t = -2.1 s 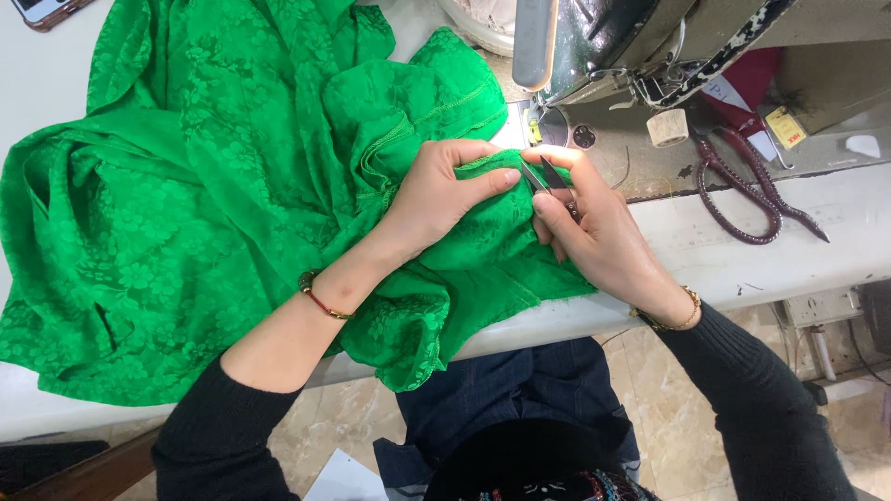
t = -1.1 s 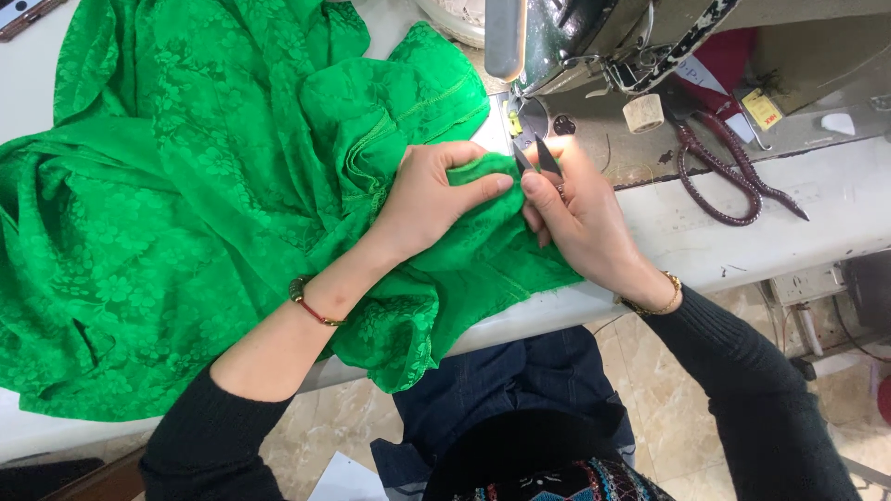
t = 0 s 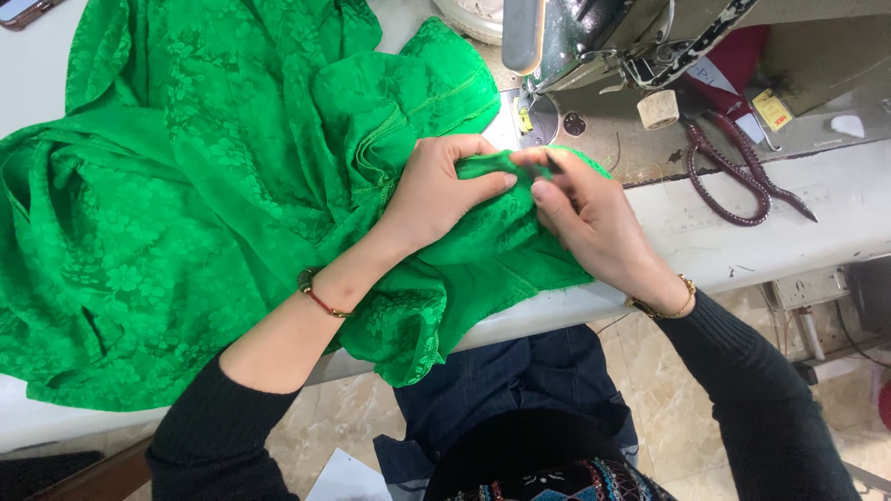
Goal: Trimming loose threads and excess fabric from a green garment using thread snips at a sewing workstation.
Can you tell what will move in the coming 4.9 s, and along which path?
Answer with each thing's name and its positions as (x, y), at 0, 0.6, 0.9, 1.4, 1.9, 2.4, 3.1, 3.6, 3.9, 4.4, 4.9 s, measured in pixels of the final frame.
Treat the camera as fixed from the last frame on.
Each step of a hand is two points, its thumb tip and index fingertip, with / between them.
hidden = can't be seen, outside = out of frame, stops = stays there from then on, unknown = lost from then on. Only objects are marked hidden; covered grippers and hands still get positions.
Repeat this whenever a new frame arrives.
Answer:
small metal thread snips: (548, 175) (569, 172) (575, 168) (572, 168) (592, 172) (570, 218) (723, 171) (599, 192) (571, 186) (678, 182) (683, 179)
left hand: (508, 179)/(507, 176) (518, 192)/(514, 180) (519, 191)/(515, 179) (518, 188)/(511, 183) (515, 191)/(509, 181) (516, 205)/(508, 202) (513, 161)/(515, 163) (510, 184)/(492, 211) (519, 194)/(494, 220) (521, 192)/(499, 214) (534, 195)/(506, 210)
right hand: (539, 184)/(514, 163) (534, 174)/(539, 174) (554, 163)/(538, 174) (523, 177)/(535, 176) (562, 166)/(576, 177) (533, 215)/(541, 212) (692, 172)/(710, 137) (547, 191)/(548, 189) (528, 193)/(532, 188) (643, 170)/(629, 184) (657, 169)/(643, 180)

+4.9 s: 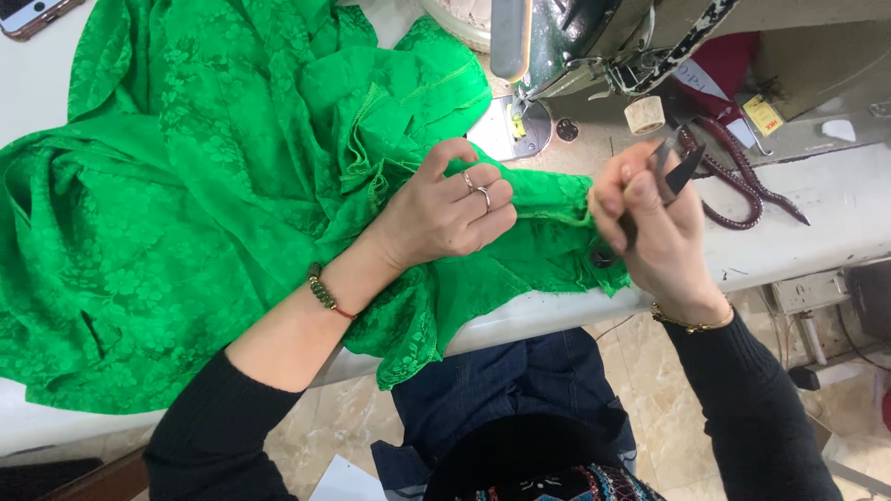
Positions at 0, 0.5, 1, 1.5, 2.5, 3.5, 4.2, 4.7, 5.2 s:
green floral garment: (255, 202) (256, 195) (251, 202) (251, 198) (257, 198) (318, 170) (367, 168) (382, 160) (363, 157)
small metal thread snips: (664, 182) (714, 202) (609, 205) (674, 182) (607, 202) hidden (777, 219) (768, 220) (757, 222)
left hand: (518, 198)/(492, 214) (575, 218)/(587, 179) (563, 188)/(542, 208) (565, 239)/(535, 247) (559, 192)/(532, 214) (543, 205)/(527, 234) (555, 206)/(530, 243) (551, 205)/(537, 233) (557, 258)/(562, 216)
right hand: (639, 173)/(626, 183) (670, 195)/(667, 194) (605, 210)/(611, 187) (659, 189)/(676, 161) (587, 211)/(598, 194) (647, 189)/(648, 192) (749, 214)/(745, 217) unknown

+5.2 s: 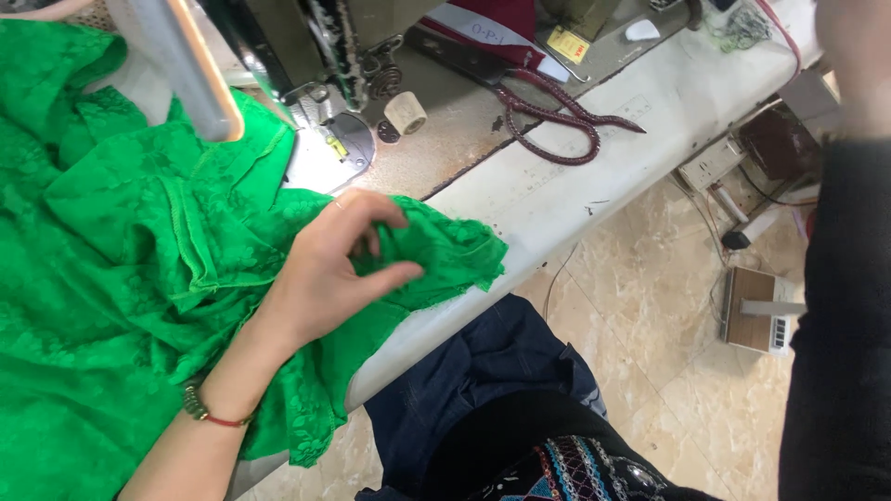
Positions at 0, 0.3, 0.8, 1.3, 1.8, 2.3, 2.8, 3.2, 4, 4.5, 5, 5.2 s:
green floral garment: (142, 267) (89, 306) (64, 359) (72, 353) (62, 358) (63, 358) (61, 359) (56, 361) (61, 357) stops
small metal thread snips: (579, 160) (567, 168) (441, 172) (458, 154) (416, 175) (444, 166) (436, 168) (427, 236) (383, 213) stops
left hand: (415, 269)/(401, 228) (387, 221)/(384, 209) (335, 185)/(353, 197) (317, 180)/(330, 201) (352, 200)/(347, 197) (310, 183)/(328, 185) (352, 196)/(347, 201) (340, 195)/(330, 222) (352, 197)/(349, 200) stops

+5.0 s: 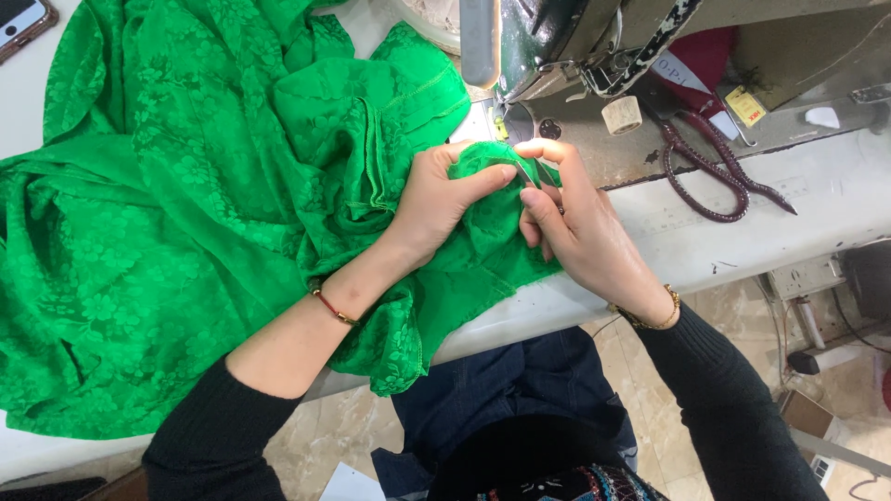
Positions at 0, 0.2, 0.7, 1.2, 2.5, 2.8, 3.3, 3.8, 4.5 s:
small metal thread snips: (542, 188) (543, 187) (543, 186) (565, 173) (579, 192) (641, 181) (568, 219) (545, 189) (544, 188)
left hand: (513, 170)/(511, 170) (513, 170)/(510, 170) (513, 170)/(506, 176) (525, 175)/(503, 191) (530, 196)/(506, 207) (513, 168)/(494, 182) (514, 172)/(499, 175) (524, 172)/(510, 179) (520, 179)/(511, 179)
right hand: (529, 192)/(521, 156) (529, 191)/(520, 157) (530, 190)/(518, 162) (554, 170)/(534, 200) (549, 188)/(561, 199) (609, 170)/(612, 174) (561, 220)/(535, 179) (532, 196)/(519, 157) (533, 192)/(519, 161)

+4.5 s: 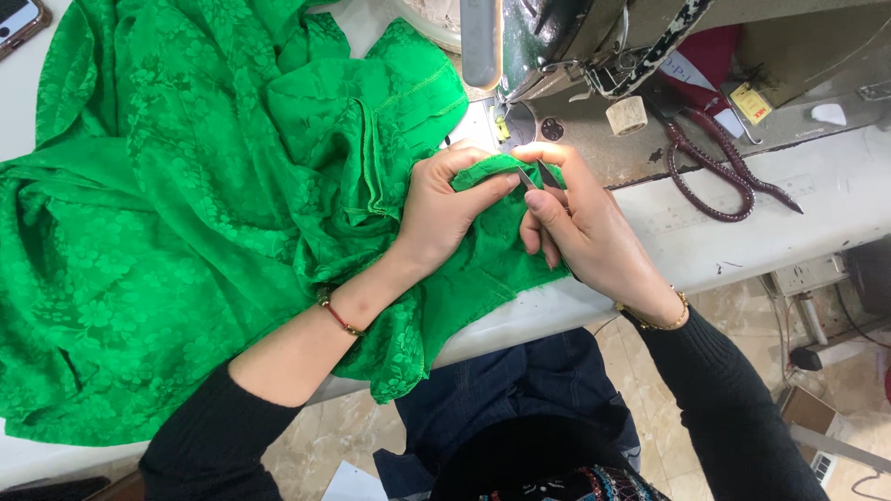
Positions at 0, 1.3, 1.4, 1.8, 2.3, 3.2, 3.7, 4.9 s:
small metal thread snips: (544, 188) (573, 200) (561, 201) (551, 198) (553, 195) (559, 189) stops
left hand: (519, 179)/(511, 179) (496, 166)/(510, 180) (502, 162)/(512, 183) (527, 176)/(509, 191) stops
right hand: (533, 192)/(518, 160) (562, 201)/(553, 166) (553, 207)/(541, 172) (545, 204)/(536, 166) (546, 199)/(534, 165) (552, 192)/(542, 157) (539, 199)/(526, 165) (544, 191)/(532, 171)

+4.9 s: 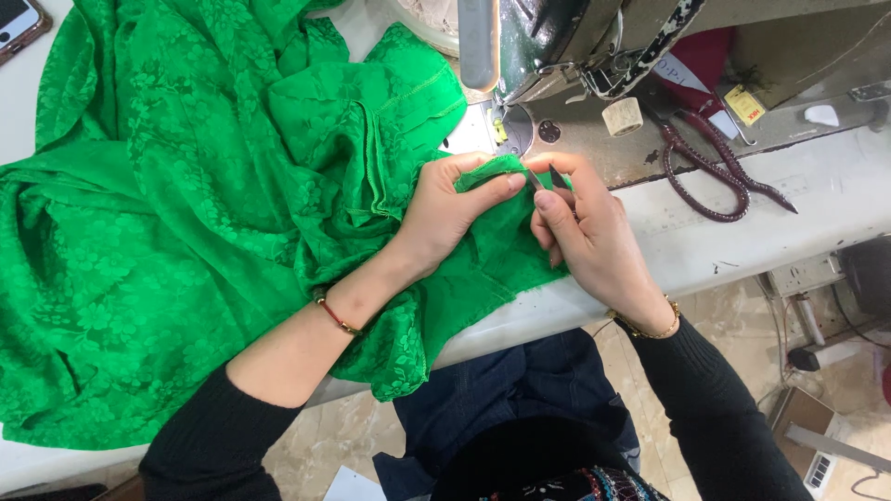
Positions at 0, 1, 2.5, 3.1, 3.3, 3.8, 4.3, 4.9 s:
small metal thread snips: (551, 188) (577, 181) (576, 182) (577, 179) (584, 176) (596, 175) (599, 178) (563, 202)
left hand: (524, 174)/(519, 169) (532, 201)/(533, 193) (537, 191)/(520, 199) (502, 154)/(498, 191) (512, 168)/(506, 195) (531, 191)/(527, 183) (522, 182)/(521, 173) (523, 188)/(523, 177)
right hand: (543, 191)/(531, 171) (544, 185)/(549, 196) (552, 175)/(567, 186) (552, 178)/(562, 188) (558, 172)/(567, 182) (561, 172)/(566, 183) (574, 176)/(562, 177) (558, 208)/(544, 177)

